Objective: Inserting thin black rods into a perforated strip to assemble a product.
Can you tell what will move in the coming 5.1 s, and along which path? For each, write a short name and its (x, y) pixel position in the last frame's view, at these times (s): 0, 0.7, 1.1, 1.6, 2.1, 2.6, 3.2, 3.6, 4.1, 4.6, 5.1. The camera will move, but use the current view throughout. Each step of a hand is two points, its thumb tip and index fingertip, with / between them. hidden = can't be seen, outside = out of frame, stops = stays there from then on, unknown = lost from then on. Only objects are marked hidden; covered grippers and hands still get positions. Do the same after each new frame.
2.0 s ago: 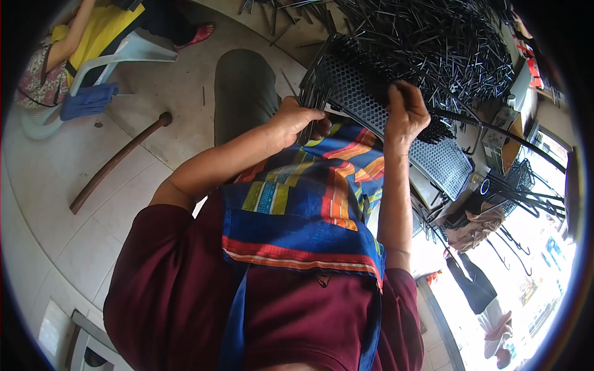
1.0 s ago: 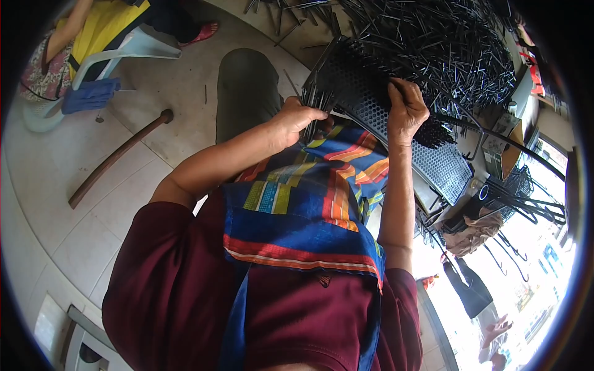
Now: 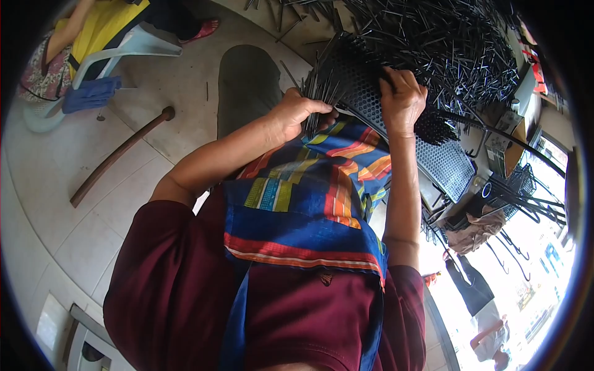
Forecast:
bundle of thin black rods: (317, 98) (304, 93) (308, 93) (309, 91) (309, 89) (307, 88) (306, 88) (308, 89) (309, 90) (310, 90) (319, 96)
left hand: (329, 108)/(332, 107) (318, 106)/(321, 105) (321, 107)/(323, 107) (322, 105)/(325, 106) (322, 101)/(324, 104) (321, 100)/(323, 103) (323, 98)/(324, 102) (324, 97)/(325, 100) (326, 102)/(327, 103) (323, 100)/(324, 101) (334, 106)/(335, 108)
right hand: (386, 78)/(389, 67) (372, 74)/(375, 70) (367, 57)/(370, 53) (355, 51)/(359, 47) (356, 56)/(361, 51) (354, 55)/(358, 50) (353, 53)/(351, 45) (352, 53)/(355, 44) (359, 81)/(360, 77) (372, 55)/(374, 48) (352, 83)/(354, 76)

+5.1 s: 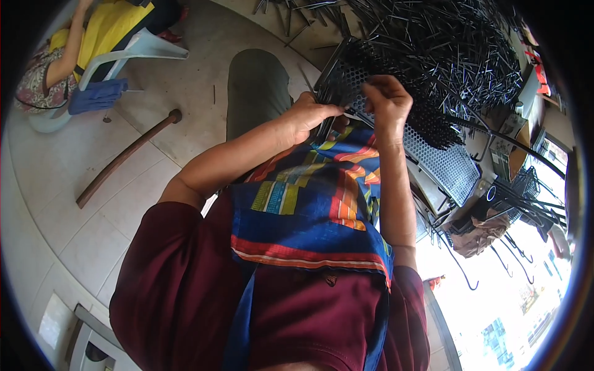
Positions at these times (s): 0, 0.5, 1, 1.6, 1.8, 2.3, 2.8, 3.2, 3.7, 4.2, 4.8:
bundle of thin black rods: (328, 102) (325, 100) (328, 101) (325, 100) (329, 104) (330, 107) (333, 108) (336, 116) (332, 109) stops
left hand: (342, 112)/(344, 113) (336, 113)/(336, 112) (343, 115)/(344, 110) (340, 109)/(340, 108) (341, 115)/(341, 116) (340, 119)/(344, 119) (343, 120)/(348, 119) (344, 129)/(349, 127) (342, 120)/(346, 120) (349, 127)/(353, 126) (348, 122)/(348, 119)
right hand: (360, 89)/(363, 82) (388, 69)/(391, 66) (344, 102)/(347, 102) (366, 98)/(365, 94) (394, 80)/(396, 76) (388, 76)/(390, 71) (377, 77)/(378, 69) (395, 90)/(399, 86) (400, 81)/(405, 78) (377, 96)/(379, 91) (400, 86)/(404, 83)

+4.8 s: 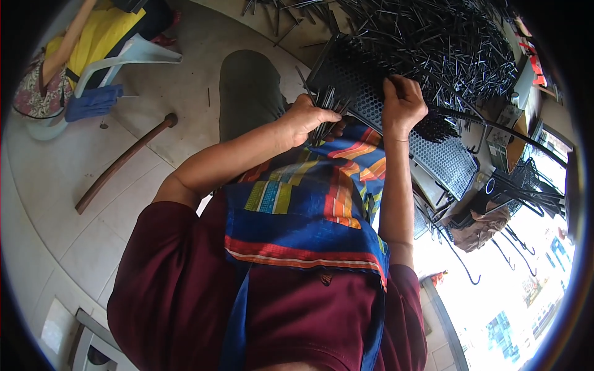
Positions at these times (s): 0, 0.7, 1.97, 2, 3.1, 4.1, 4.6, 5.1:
bundle of thin black rods: (327, 106) (322, 102) (320, 104) (321, 104) (322, 106) (313, 107) (313, 102) (307, 97)
left hand: (339, 118)/(339, 115) (338, 113)/(339, 109) (330, 111)/(336, 110) (329, 113)/(335, 111) (340, 114)/(343, 112) (323, 119)/(329, 117) (324, 111)/(326, 112) (322, 106)/(324, 106)
right hand: (391, 80)/(394, 76) (383, 80)/(385, 73) (376, 113)/(379, 110) (376, 116)/(379, 114) (347, 104)/(345, 105) (358, 61)/(360, 56) (347, 60)/(351, 55) (345, 57)/(348, 51)

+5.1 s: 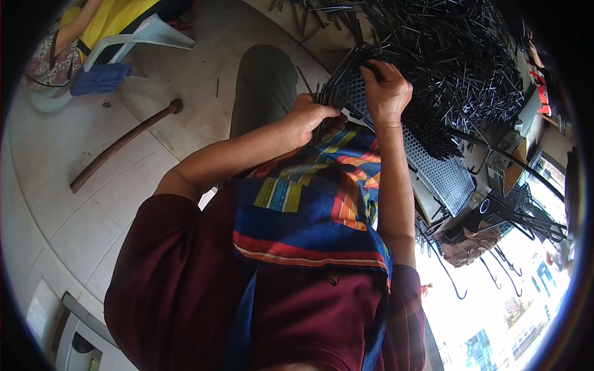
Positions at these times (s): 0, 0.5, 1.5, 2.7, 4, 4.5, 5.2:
bundle of thin black rods: (326, 101) (323, 99) (331, 105) (336, 103) (334, 123) (339, 111) (341, 108)
left hand: (339, 112)/(341, 112) (339, 106)/(341, 105) (341, 109)/(346, 109) (348, 112)/(350, 111) (339, 133)/(346, 128) (347, 116)/(354, 115) (347, 114)/(354, 113)
right hand: (369, 68)/(373, 62) (374, 71)/(377, 64) (391, 81)/(393, 76) (362, 96)/(361, 96) (385, 89)/(390, 85) (390, 82)/(396, 76) (390, 77)/(397, 67)

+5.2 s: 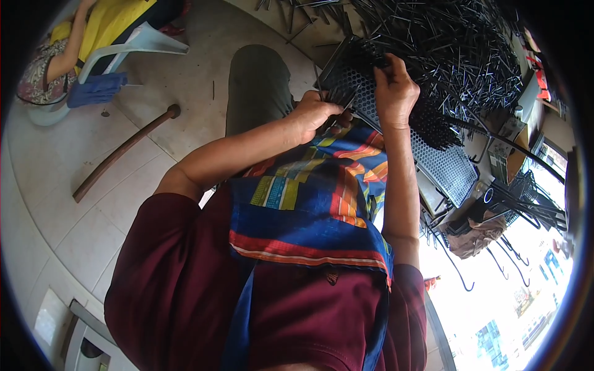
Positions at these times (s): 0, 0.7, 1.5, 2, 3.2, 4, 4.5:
bundle of thin black rods: (335, 103) (333, 106) (340, 109) (342, 116) (339, 110) (334, 104) (338, 110)
left hand: (341, 109)/(349, 107) (342, 113)/(344, 115) (351, 118)/(356, 119) (350, 126)/(356, 120) (348, 119)/(351, 126) (340, 111)/(342, 112) (349, 120)/(352, 118)
right hand: (382, 68)/(388, 57) (379, 74)/(385, 75) (360, 101)/(365, 100) (385, 108)/(387, 103) (372, 117)/(377, 120) (389, 83)/(392, 78) (361, 109)/(362, 107)

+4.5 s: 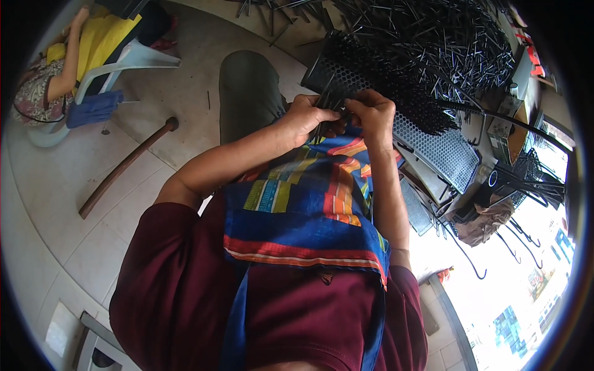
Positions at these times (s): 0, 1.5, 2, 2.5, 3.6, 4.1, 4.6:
bundle of thin black rods: (327, 106) (328, 105) (328, 104) (329, 106) (333, 106) (333, 107) (347, 115)
left hand: (339, 114)/(341, 112) (336, 114)/(341, 113) (336, 113)/(338, 111) (337, 114)/(340, 112) (339, 112)/(343, 108) (341, 116)/(345, 111) (353, 129)/(359, 126)
right hand: (350, 101)/(350, 99) (388, 92)/(388, 86) (390, 92)/(392, 86) (380, 82)/(382, 76) (383, 84)/(374, 65) (379, 85)/(372, 68) (368, 111)/(367, 111)

